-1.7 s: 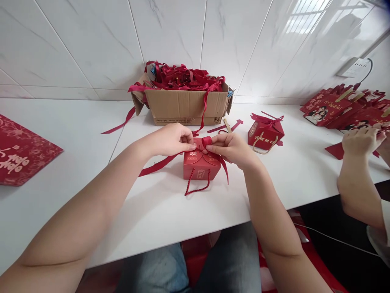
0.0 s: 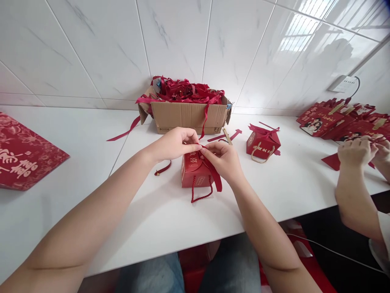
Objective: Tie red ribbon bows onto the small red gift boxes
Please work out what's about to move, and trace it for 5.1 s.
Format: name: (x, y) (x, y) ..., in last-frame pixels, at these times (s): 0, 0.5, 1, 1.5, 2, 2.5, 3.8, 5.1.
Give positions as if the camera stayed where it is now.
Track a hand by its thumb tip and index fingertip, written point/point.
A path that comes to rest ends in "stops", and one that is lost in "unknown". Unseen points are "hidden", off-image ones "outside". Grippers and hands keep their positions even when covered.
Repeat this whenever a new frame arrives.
right hand: (201, 149)/(202, 152) (203, 147)/(204, 152) (202, 153)/(204, 154) (203, 152)/(203, 152) (205, 149)/(203, 151) (207, 149)/(203, 151) (204, 146)/(207, 145) (215, 154)/(214, 159)

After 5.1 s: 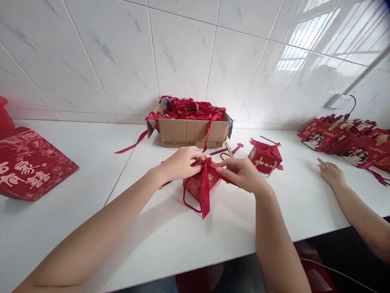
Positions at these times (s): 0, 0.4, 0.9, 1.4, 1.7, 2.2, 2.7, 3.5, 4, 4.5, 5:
small red gift box with ribbon bow: (202, 181) (206, 186) stops
left hand: (203, 167)/(205, 169) (206, 171)/(210, 173) (205, 170)/(208, 172) (199, 168)/(201, 170) (197, 169)/(196, 172) (196, 169)/(195, 170) (215, 175)/(213, 174) (210, 168)/(210, 174) (208, 172)/(212, 174) (208, 175)/(209, 177) (210, 174)/(212, 175)
right hand: (218, 169)/(217, 174) (220, 169)/(215, 163) (218, 171)/(211, 170) (224, 170)/(211, 169) (228, 174)/(212, 174) (228, 177)/(212, 171) (222, 173)/(222, 162) (237, 161)/(221, 165) (236, 175)/(239, 174) (231, 198)/(237, 206) (236, 172)/(237, 181)

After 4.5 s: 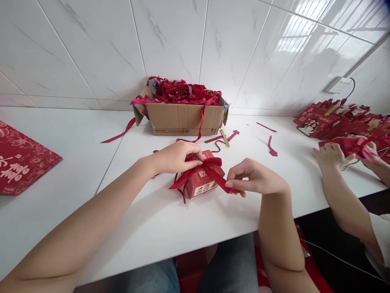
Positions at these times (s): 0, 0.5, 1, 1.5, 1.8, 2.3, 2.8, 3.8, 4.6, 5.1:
small red gift box with ribbon bow: (202, 175) (202, 174) (202, 175) (203, 176) (202, 176) (201, 177) (201, 177) (201, 166) (204, 176) (200, 177)
left hand: (201, 163)/(202, 165) (203, 162)/(205, 163) (196, 160)/(200, 160) (194, 157)/(196, 161) (196, 155)/(199, 158) (202, 154)/(197, 153) (190, 169)/(183, 173) (217, 186)/(215, 190) (198, 186)/(201, 190) (203, 151)/(201, 151)
right hand: (225, 186)/(230, 193) (230, 159)/(231, 169) (213, 163)/(202, 159) (219, 165)/(201, 164) (218, 166)/(201, 162) (216, 168)/(201, 161) (216, 168)/(199, 163) (216, 170)/(202, 172) (217, 169)/(199, 161) (216, 168)/(203, 162)

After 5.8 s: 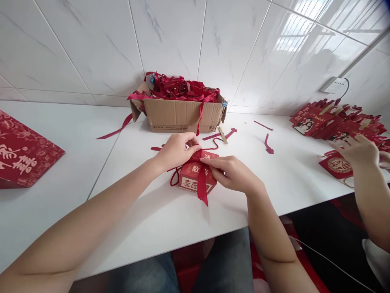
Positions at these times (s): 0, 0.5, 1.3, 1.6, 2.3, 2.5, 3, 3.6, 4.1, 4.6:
left hand: (201, 147)/(200, 149) (200, 147)/(198, 150) (199, 147)/(195, 150) (200, 146)/(195, 151) (199, 144)/(195, 144) (195, 146)/(197, 142) (182, 160)/(189, 154) (194, 158)/(202, 152) (194, 158)/(188, 157) (198, 153)/(192, 154)
right hand: (215, 168)/(198, 162) (212, 171)/(196, 160) (211, 170)/(199, 161) (212, 173)/(198, 166) (219, 161)/(207, 155) (216, 162)/(205, 154) (214, 161)/(204, 156) (207, 162)/(201, 160) (214, 164)/(202, 159) (214, 165)/(199, 161)

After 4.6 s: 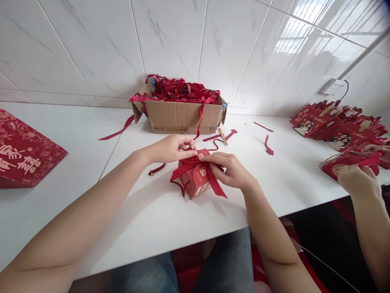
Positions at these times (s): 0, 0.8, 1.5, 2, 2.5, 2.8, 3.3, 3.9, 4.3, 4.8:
small red gift box with ribbon bow: (196, 175) (195, 176) (196, 177) (197, 176) (198, 178) (198, 177) (200, 179) (200, 179) (198, 178) (264, 137)
left hand: (199, 154)/(193, 155) (200, 151)/(198, 158) (201, 150)/(193, 157) (202, 151)/(198, 154) (203, 166)/(199, 167) (202, 166)/(198, 167) (202, 170)/(198, 170) (200, 172)/(196, 171) (194, 133)/(194, 124) (182, 119)/(180, 100)
right hand: (214, 166)/(199, 162) (213, 172)/(195, 168) (215, 164)/(210, 158) (219, 153)/(220, 155) (218, 176)/(215, 163) (218, 167)/(215, 166) (216, 159)/(213, 161) (217, 160)/(214, 162) (219, 191)/(205, 143) (252, 143)/(281, 136)

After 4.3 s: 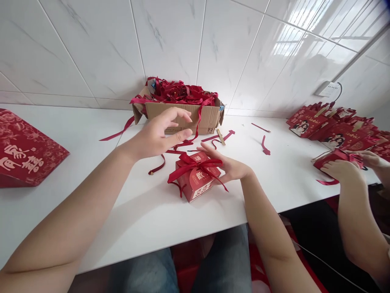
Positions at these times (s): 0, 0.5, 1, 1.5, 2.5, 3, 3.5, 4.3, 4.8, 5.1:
small red gift box with ribbon bow: (196, 176) (260, 137) (267, 133) stops
flat red floral gift box with gold characters: (26, 150) (26, 150) hidden hidden (186, 170) (181, 172) (182, 183) (190, 207) (187, 198) (181, 169)
short red strap with metal stud: (158, 167) (158, 167) (158, 167) (158, 167) (158, 167) (158, 167) (158, 167) (151, 172) (163, 151) (214, 118)
left hand: (192, 132)/(192, 124) (181, 119)/(179, 102) unknown
right hand: (216, 188)/(203, 143) (249, 143)/(277, 136) (229, 148)/(246, 136) (230, 147)/(244, 136) (195, 180)/(195, 170) (192, 181)/(191, 176) (191, 202)/(192, 197) (153, 178)/(152, 174) (161, 156)/(165, 156) (213, 114)/(218, 113)

